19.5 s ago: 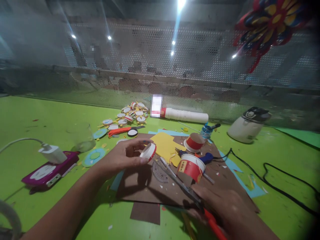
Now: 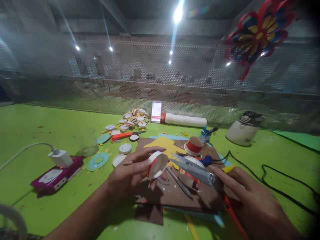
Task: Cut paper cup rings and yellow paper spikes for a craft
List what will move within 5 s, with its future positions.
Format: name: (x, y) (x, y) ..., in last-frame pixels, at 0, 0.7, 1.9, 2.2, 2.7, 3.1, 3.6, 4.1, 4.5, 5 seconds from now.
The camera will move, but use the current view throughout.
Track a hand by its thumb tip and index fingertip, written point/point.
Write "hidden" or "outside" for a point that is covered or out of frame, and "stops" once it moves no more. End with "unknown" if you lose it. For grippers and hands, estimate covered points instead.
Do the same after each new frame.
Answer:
red-handled scissors: (216, 183) (214, 185) (212, 185) (211, 184) (211, 184) (211, 183) (209, 182) (210, 182) (210, 182) hidden
white paper cup base with red edge: (158, 165) (156, 173) (157, 171) (156, 171) (155, 172) (155, 171) (154, 169) (154, 168) (152, 166) (162, 173)
left hand: (151, 164)/(164, 151) (149, 154)/(166, 168) (150, 155)/(166, 169) (149, 155)/(167, 165) (149, 153)/(166, 171) (149, 155)/(167, 173) (150, 152)/(167, 172) (149, 151)/(166, 173) (146, 150)/(164, 166) (164, 174)/(169, 163)
right hand: (222, 186)/(209, 168) (222, 185)/(204, 169) (217, 187)/(201, 173) (219, 187)/(200, 171) unknown

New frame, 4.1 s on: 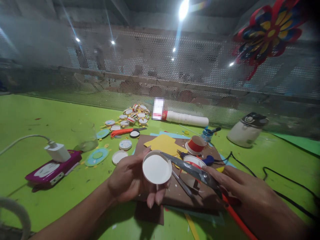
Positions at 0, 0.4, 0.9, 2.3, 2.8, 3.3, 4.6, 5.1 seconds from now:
red-handled scissors: (214, 183) (213, 183) hidden (211, 176) hidden hidden (192, 188) (192, 188)
white paper cup base with red edge: (157, 167) (155, 165) (165, 172) (168, 165) (154, 145) (149, 142) (153, 146) (153, 148)
left hand: (152, 149)/(170, 172) (149, 147)/(168, 165) (167, 173)/(173, 162) (171, 176)/(173, 151) (156, 158)/(155, 135) (148, 153)/(148, 132) (153, 156)/(156, 137) (155, 158)/(155, 140)
right hand: (219, 185)/(202, 170) (219, 192)/(203, 172) unknown

